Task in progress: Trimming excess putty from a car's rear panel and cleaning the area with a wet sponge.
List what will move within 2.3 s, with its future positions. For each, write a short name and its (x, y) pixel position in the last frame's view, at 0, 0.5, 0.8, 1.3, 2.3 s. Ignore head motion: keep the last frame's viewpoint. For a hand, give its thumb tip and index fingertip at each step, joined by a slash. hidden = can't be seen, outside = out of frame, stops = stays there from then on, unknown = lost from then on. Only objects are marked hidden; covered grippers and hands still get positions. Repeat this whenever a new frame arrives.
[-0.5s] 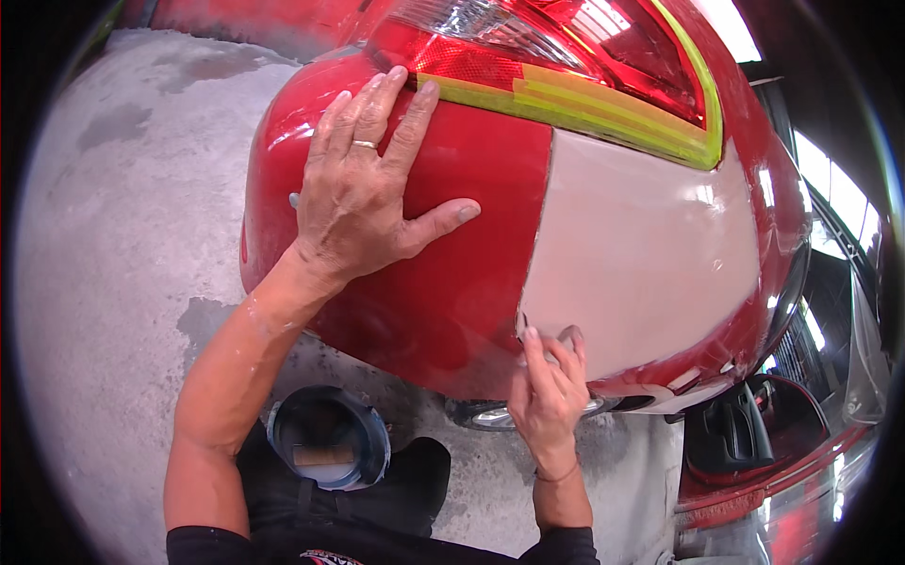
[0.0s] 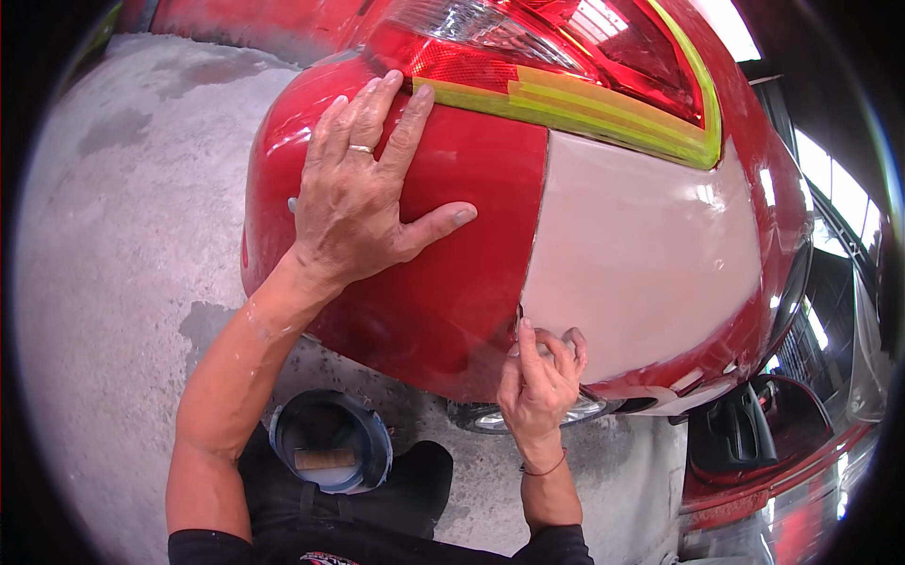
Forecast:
small thin trimming blade: (520, 315) (518, 323) (516, 335) (525, 320) (514, 335)
right hand: (519, 353)/(522, 314) (514, 359)/(514, 319) (514, 370)/(514, 331) (524, 357)/(524, 321) (514, 369)/(513, 331)

